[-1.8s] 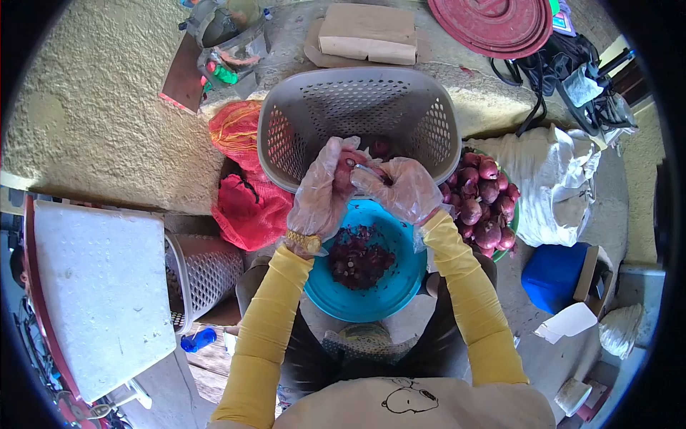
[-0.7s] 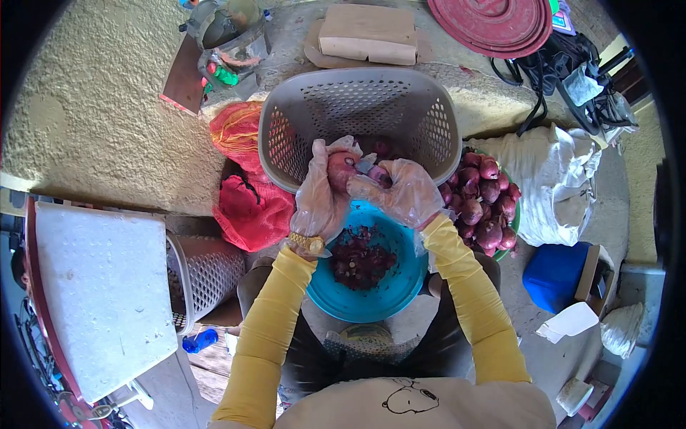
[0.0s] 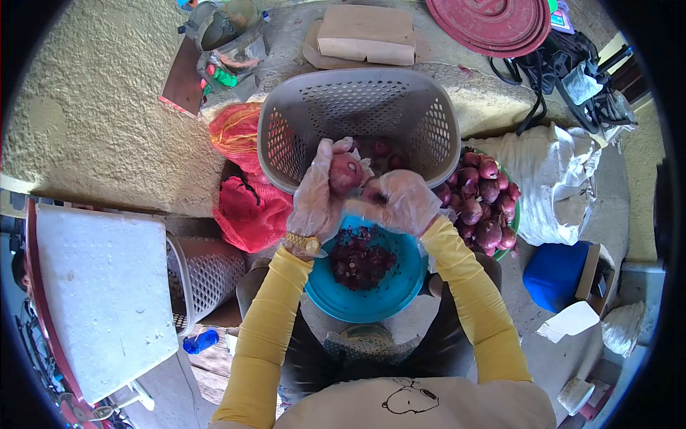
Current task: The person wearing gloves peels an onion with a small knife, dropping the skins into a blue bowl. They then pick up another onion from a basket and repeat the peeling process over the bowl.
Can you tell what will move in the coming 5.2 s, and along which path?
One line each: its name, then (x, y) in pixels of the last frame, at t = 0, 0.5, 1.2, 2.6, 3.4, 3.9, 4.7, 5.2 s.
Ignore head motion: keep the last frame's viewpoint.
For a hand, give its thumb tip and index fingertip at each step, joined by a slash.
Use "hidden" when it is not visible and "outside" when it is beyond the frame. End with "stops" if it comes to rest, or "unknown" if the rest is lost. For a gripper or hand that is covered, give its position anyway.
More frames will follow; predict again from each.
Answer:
red onion: (344, 173) (325, 168) (335, 170) (336, 169) (336, 170) (354, 173) (331, 171) (336, 173)
small knife: (368, 193) (358, 231) (361, 173) (363, 173) (364, 173) (381, 166) (363, 194) (362, 175)
left hand: (322, 145)/(351, 149) (302, 144)/(329, 140) (308, 147)/(337, 145) (299, 149)/(335, 145) (303, 151)/(338, 147) (330, 151)/(353, 145) (312, 145)/(336, 145) (311, 147)/(334, 147)
right hand: (350, 207)/(370, 198) (350, 259)/(372, 230) (338, 195)/(361, 187) (343, 187)/(370, 194) (341, 186)/(370, 193) (361, 170)/(375, 182) (344, 228)/(370, 199) (340, 201)/(366, 187)

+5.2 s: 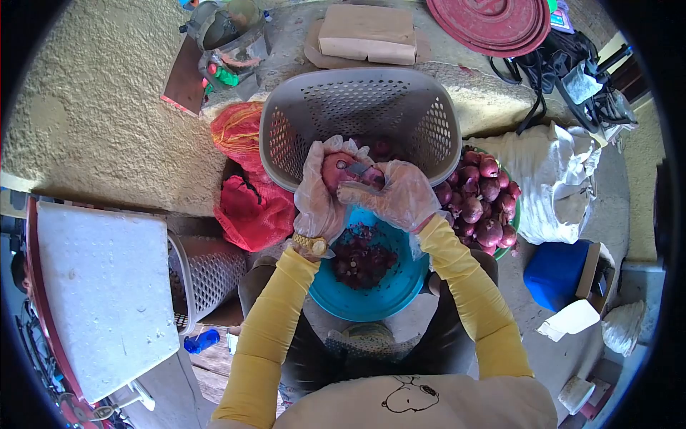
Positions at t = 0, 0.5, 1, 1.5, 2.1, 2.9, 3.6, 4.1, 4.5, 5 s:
small knife: (364, 173) (366, 174) (366, 184) (367, 172) (367, 172) (366, 201) (366, 174) (370, 175) (369, 185) (364, 191)
left hand: (314, 145)/(337, 145) (326, 146)/(341, 146) (312, 143)/(339, 147) (309, 141)/(342, 145) (314, 144)/(344, 145) (316, 141)/(344, 147) (320, 147)/(339, 145) (327, 147)/(345, 147) (328, 149)/(342, 150) (311, 145)/(331, 143)
right hand: (343, 198)/(368, 185) (343, 190)/(371, 192) (348, 190)/(368, 190) (345, 201)/(373, 183) (346, 186)/(368, 184) (348, 218)/(369, 198) (344, 199)/(372, 184) (348, 188)/(369, 183) (349, 197)/(377, 193) (347, 224)/(368, 193)

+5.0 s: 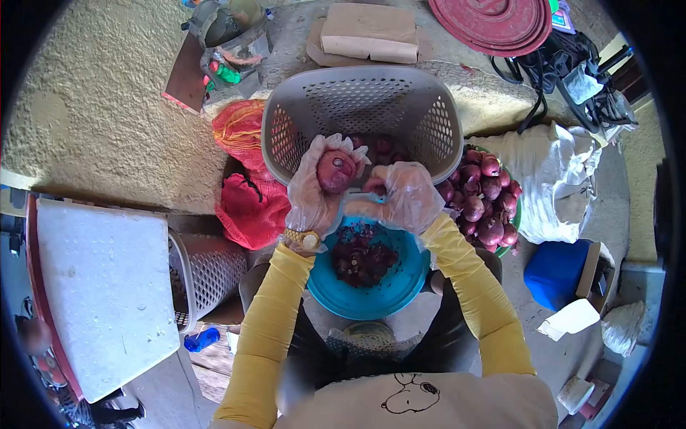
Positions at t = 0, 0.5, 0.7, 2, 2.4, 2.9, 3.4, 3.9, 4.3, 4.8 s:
red onion: (336, 171) (341, 170) (341, 170) (334, 168) (341, 170) (351, 176) (351, 178) (352, 178) (353, 178) (338, 173)
small knife: (368, 189) (368, 176) (368, 176) (364, 216) (376, 177) (375, 177) (372, 184) (372, 186) (372, 189) (366, 213)
left hand: (315, 141)/(335, 140) (323, 140)/(341, 142) (324, 141)/(342, 143) (309, 140)/(337, 143) (322, 140)/(353, 143) (332, 144)/(361, 154) (333, 143)/(361, 158) (341, 148)/(364, 158) (340, 150)/(364, 158) (322, 142)/(343, 148)
right hand: (351, 221)/(371, 190) (347, 200)/(369, 177) (347, 196)/(367, 176) (360, 247)/(375, 211) (361, 210)/(378, 175) (369, 206)/(384, 168) (365, 207)/(382, 178) (364, 210)/(389, 186) (366, 210)/(383, 187) (358, 237)/(374, 209)

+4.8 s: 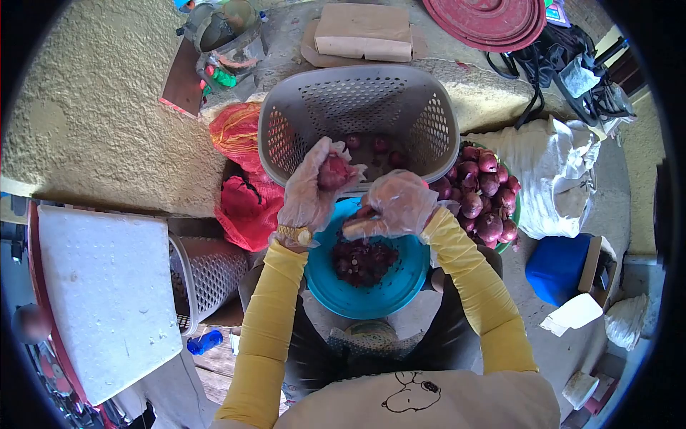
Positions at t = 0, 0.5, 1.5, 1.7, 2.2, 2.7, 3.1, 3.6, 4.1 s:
small knife: (362, 212) (359, 210) (364, 177) (365, 177) (372, 168) (365, 173) (365, 176) (368, 183) (361, 223)
left hand: (316, 143)/(337, 148) (318, 147)/(339, 144) (332, 151)/(347, 148) (333, 152)/(348, 148) (329, 150)/(346, 149) (326, 148)/(344, 146) (329, 152)/(344, 150) (331, 150)/(347, 151) (320, 149)/(340, 149)
right hand: (354, 236)/(371, 208) (348, 246)/(366, 215) (350, 201)/(361, 173) (351, 199)/(365, 177) (353, 185)/(372, 179) (353, 200)/(366, 174) (350, 197)/(366, 178) (352, 199)/(376, 189) (355, 249)/(374, 222)

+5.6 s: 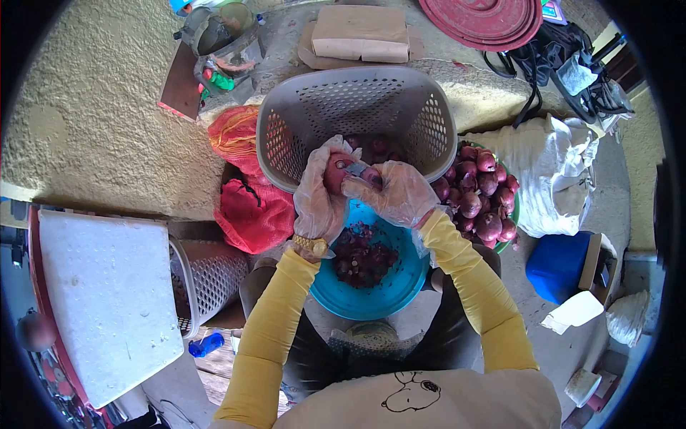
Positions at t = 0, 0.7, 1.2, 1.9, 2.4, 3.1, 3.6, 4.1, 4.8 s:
small knife: (363, 171) (363, 170) (368, 172) (367, 168) (370, 169) (372, 180) (361, 196) (368, 174) (366, 191)
left hand: (320, 153)/(339, 148) (319, 154)/(336, 143) (325, 154)/(344, 145) (321, 152)/(338, 144) (325, 152)/(343, 144) (352, 165)/(352, 154) (316, 147)/(334, 144) (326, 151)/(346, 148) (332, 156)/(346, 153)
right hand: (344, 191)/(369, 185) (346, 188)/(370, 189) (349, 185)/(374, 188) (349, 188)/(375, 179) (350, 184)/(371, 179) (355, 194)/(378, 180) (351, 221)/(371, 195) (351, 197)/(372, 175) (351, 209)/(372, 189)

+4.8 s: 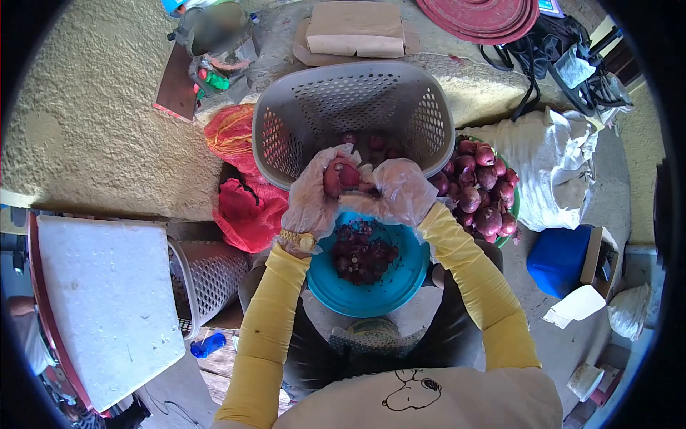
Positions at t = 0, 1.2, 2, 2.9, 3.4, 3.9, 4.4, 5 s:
small knife: (363, 188) (362, 177) (358, 210) (370, 161) (363, 165) (364, 166) (370, 166) (361, 190)
left hand: (328, 153)/(342, 149) (348, 180)/(345, 155) (317, 156)/(330, 149) (316, 144)/(343, 140) (322, 149)/(340, 140) (324, 148)/(341, 140) (328, 149)/(347, 141) (322, 146)/(339, 144)
right hand: (348, 206)/(369, 186) (349, 209)/(366, 173) (351, 230)/(371, 201) (347, 194)/(369, 173) (343, 193)/(369, 178) (343, 190)/(368, 182) (347, 183)/(371, 177) (348, 211)/(374, 193)

